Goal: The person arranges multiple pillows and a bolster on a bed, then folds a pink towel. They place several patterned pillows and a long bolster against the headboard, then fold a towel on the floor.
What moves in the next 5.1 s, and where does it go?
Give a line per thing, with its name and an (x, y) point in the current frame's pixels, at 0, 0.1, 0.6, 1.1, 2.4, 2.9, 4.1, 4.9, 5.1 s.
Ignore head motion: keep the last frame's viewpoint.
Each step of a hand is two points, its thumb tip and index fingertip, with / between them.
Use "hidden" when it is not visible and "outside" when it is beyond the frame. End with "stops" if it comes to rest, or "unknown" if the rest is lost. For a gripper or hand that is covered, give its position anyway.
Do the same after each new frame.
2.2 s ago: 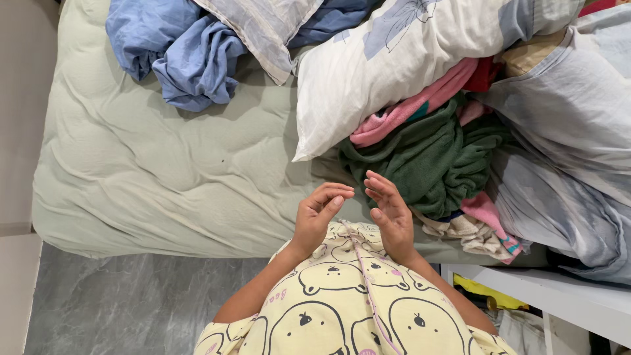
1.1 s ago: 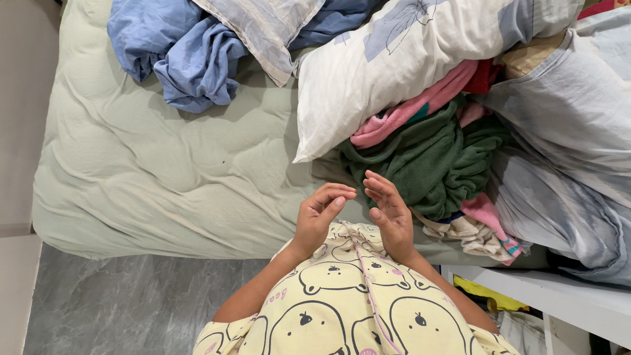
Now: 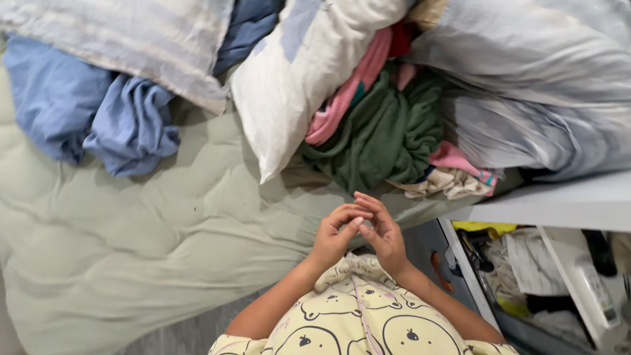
bundle of green, pink and striped blankets: (380, 128) (380, 128) (380, 128) (380, 128) (344, 112) (168, 143) (13, 224) (134, 196) (134, 196)
white pillow with blue flower square: (306, 64) (306, 64) (306, 64) (306, 64) (306, 64) (306, 64) (306, 64) (301, 122) (302, 120)
left hand: (360, 219)/(368, 217) (376, 216)/(384, 213) (481, 128)/(476, 117) (515, 68)/(532, 30) (329, 150)/(318, 137) (185, 179)/(169, 182) (66, 260)/(63, 245) (317, 171)/(300, 175) (320, 148)/(314, 155)
right hand: (363, 226)/(360, 200) (379, 219)/(380, 195) (523, 134)/(537, 121) (511, 75)/(556, 35) (368, 137)/(359, 121) (239, 187)/(236, 177) (126, 211)/(89, 174) (339, 152)/(344, 133) (381, 159)/(393, 140)

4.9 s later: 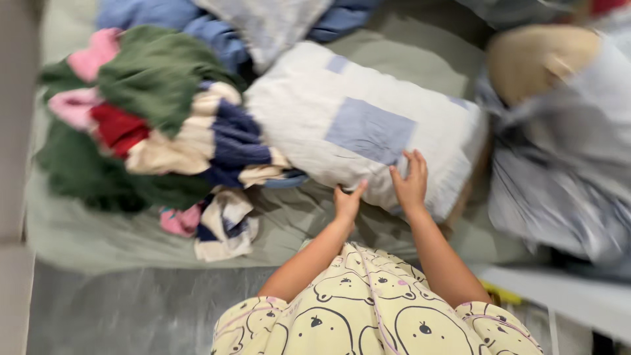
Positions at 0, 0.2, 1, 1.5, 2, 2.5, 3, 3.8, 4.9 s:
white pillow with blue flower square: (365, 128) (368, 125) outside stops
pale blue striped pillow with tan end: (562, 148) (562, 148) outside (564, 117) (590, 132) (588, 121) (588, 121) (621, 121) outside
left hand: (363, 181)/(341, 177) (370, 159)/(359, 163) (456, 130)/(447, 115) (528, 104)/(505, 85) outside outside outside outside outside
right hand: (390, 171)/(403, 155) (427, 192)/(446, 179) (630, 166)/outside (566, 171)/(563, 165) outside outside outside outside outside

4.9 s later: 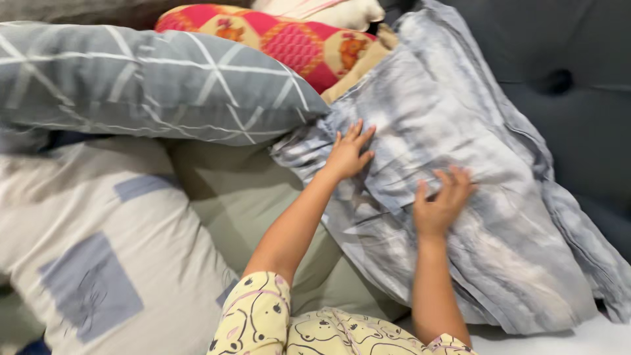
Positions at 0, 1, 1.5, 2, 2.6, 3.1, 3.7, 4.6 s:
white pillow with blue flower square: (108, 256) (97, 296) outside (223, 346) (467, 199) (498, 153) (498, 168) (477, 175)
pale blue striped pillow with tan end: (434, 187) (347, 217) stops
gray pillow with white geometric lines: (158, 84) (158, 84) (158, 84) (158, 84) (158, 84) (158, 84) (158, 84) (191, 262)
left hand: (373, 153)/(372, 124) (101, 312)/(93, 327) outside outside (393, 282)/(345, 213) (466, 205)/(472, 163) (371, 199)/(360, 180) (211, 309)/(215, 303)
right hand: (422, 182)/(437, 173) (210, 278)/(234, 260) (258, 318)/(267, 332) outside outside (528, 155)/(595, 146) (387, 190)/(428, 164) (262, 261)/(277, 242)

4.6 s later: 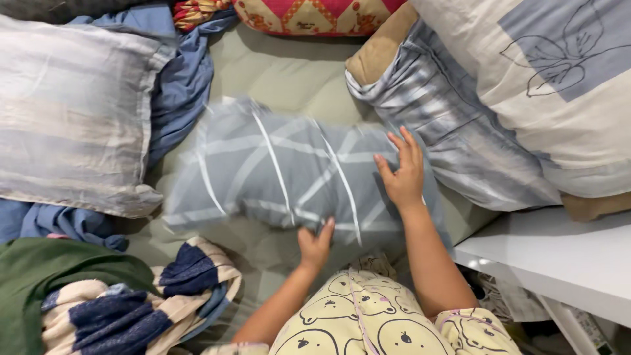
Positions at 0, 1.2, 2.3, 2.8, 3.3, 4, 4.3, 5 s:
gray pillow with white geometric lines: (301, 177) (419, 149) (351, 92) stops
pale blue and cream striped pillow: (74, 113) (74, 113) (74, 113) (74, 113) (74, 113) (74, 113) (74, 113) outside
left hand: (325, 215)/(322, 215) (385, 166)/(362, 156) (288, 282)/(278, 271) (210, 279)/(199, 271) (238, 96)/(226, 93) (125, 171)/(115, 178) (51, 163)/(45, 184) outside/(1, 108)
right hand: (377, 158)/(391, 138) (432, 189)/(454, 168) (330, 295)/(334, 271) (275, 252)/(273, 225) (266, 74)/(263, 40) (176, 97)/(146, 57) (84, 94)/(63, 46) (91, 58)/(112, 60)

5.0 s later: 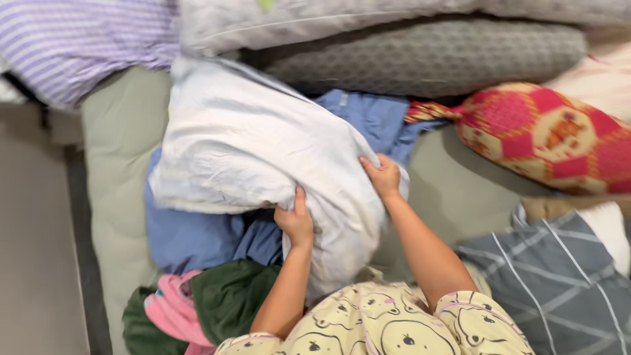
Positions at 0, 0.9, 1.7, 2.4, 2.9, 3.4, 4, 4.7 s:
pale blue and cream striped pillow: (281, 163) (357, 108) (349, 110) (372, 160) (372, 160) (358, 163) (556, 152) outside
red and yellow patterned bolster: (552, 136) (554, 144) (555, 125) (403, 52) (250, 99) (266, 131) stops
left hand: (299, 191)/(293, 190) (506, 132)/(495, 132) (465, 115)/(447, 107) (422, 84)/(407, 76) (258, 97)/(255, 105) (324, 163)/(293, 188) (462, 155)/(472, 155) outside
right hand: (361, 159)/(367, 159) (529, 141)/(567, 109) (588, 110)/(593, 96) (537, 15)/outside (394, 127)/(397, 86) (402, 142)/(407, 136) (613, 151)/(620, 152) outside

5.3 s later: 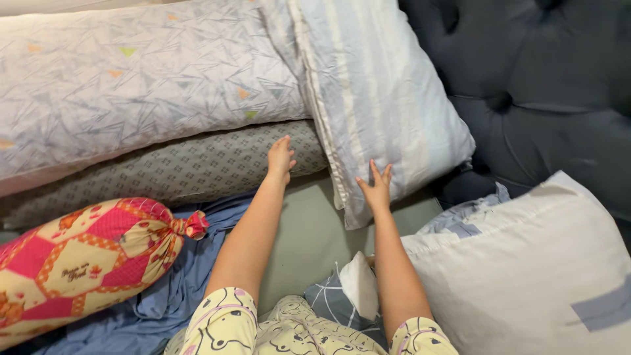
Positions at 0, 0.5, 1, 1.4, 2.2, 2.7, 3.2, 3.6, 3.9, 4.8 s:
pale blue and cream striped pillow: (375, 99) (364, 94) (364, 94) (364, 94) (364, 94) (364, 94) (364, 94) (340, 130) (344, 128) (364, 80)
long white patterned body pillow: (138, 84) (138, 84) (138, 84) (67, 97) (55, 138) outside (21, 166) (107, 132) stops
left hand: (287, 138)/(287, 138) (158, 138)/(171, 145) (115, 121)/(138, 136) (132, 137)/(140, 148) (107, 175)/(101, 179) outside (223, 176)/(220, 176) (326, 145)/(297, 139) (331, 120)/(323, 118) (147, 174)/(145, 166)
right hand: (356, 180)/(372, 160) (251, 180)/(259, 152) (156, 175)/(172, 143) (208, 167)/(233, 151) (233, 110)/(237, 124) (228, 101)/(256, 103) (248, 158)/(266, 139) (389, 190)/(427, 203) (362, 202)/(361, 202) (320, 140)/(343, 129)

